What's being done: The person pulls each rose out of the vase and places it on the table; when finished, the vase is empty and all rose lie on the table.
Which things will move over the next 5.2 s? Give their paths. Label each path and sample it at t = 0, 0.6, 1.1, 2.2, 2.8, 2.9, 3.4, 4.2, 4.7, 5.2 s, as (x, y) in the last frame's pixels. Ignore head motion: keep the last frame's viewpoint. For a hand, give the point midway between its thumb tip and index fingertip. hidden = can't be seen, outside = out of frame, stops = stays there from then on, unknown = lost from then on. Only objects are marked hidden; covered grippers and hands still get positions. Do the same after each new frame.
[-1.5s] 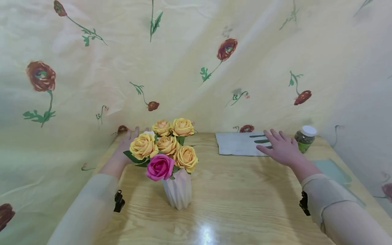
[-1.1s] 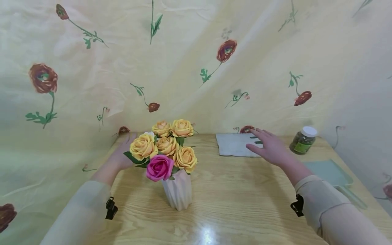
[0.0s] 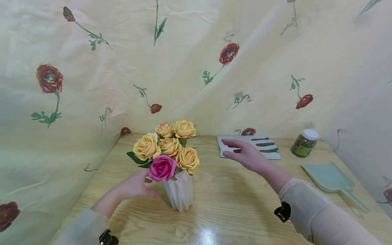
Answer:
yellow rose: (185, 129) (185, 129) (185, 129) (184, 130) (187, 127) (191, 123) (208, 108) (252, 96) (276, 99) (246, 118)
left hand: (167, 182) (172, 182) (176, 183) (179, 179) stops
right hand: (229, 147) (217, 147) (202, 145) (190, 148) (192, 143) (194, 139) (205, 126) (241, 108) (261, 106) (241, 129)

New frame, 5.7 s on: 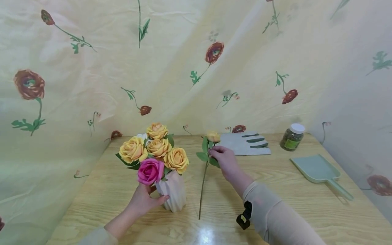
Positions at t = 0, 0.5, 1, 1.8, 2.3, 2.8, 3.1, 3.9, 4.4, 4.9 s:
yellow rose: (213, 138) (206, 151) (202, 159) (200, 163) stops
yellow rose: (176, 159) (176, 159) (176, 159) (176, 159) (176, 159) (176, 159) (176, 159) (177, 159) (179, 153) (196, 136)
right hand: (215, 150) (210, 162) (208, 170) (208, 172) (205, 164) (195, 166) (190, 169) (181, 167) (183, 162) unknown

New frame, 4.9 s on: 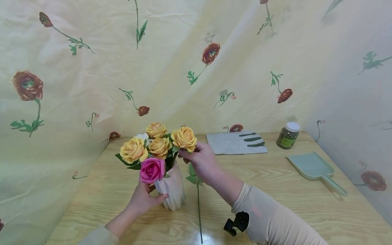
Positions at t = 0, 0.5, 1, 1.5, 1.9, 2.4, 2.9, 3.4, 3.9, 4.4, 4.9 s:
yellow rose: (191, 137) (215, 114) (244, 103) (263, 102) (255, 111) (236, 126) (226, 139) (219, 150) (217, 156) (214, 160) (212, 166)

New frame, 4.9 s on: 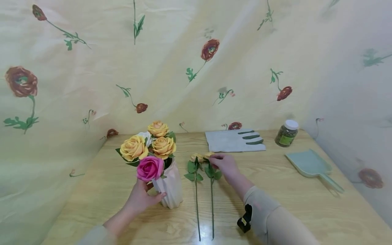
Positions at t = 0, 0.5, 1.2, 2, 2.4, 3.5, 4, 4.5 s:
yellow rose: (164, 147) (164, 147) (164, 147) (163, 147) (163, 143) hidden (218, 101) (245, 97)
right hand: (216, 158) (199, 153) (180, 155) (171, 157) (171, 152) unknown

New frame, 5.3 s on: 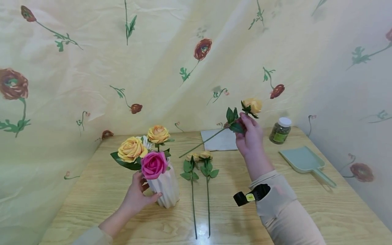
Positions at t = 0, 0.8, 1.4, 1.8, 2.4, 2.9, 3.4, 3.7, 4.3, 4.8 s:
yellow rose: (252, 107) (232, 126) (223, 143) (220, 148) (217, 152) (216, 150) (223, 153) stops
right hand: (248, 114) (236, 134) (229, 150) (227, 156) (225, 159) (224, 156) (214, 151) (199, 148) (176, 150) (168, 149)

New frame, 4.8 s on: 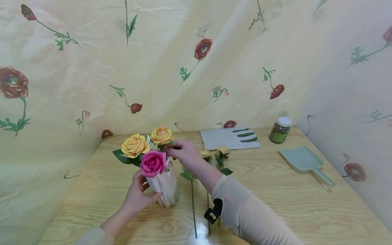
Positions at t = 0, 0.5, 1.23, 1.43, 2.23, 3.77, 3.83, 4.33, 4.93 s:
yellow rose: (162, 137) (163, 136) (164, 129) (169, 125) hidden (255, 110) (253, 111) (250, 119) (241, 134)
right hand: (168, 148) (170, 147) (169, 140) (172, 136) unknown

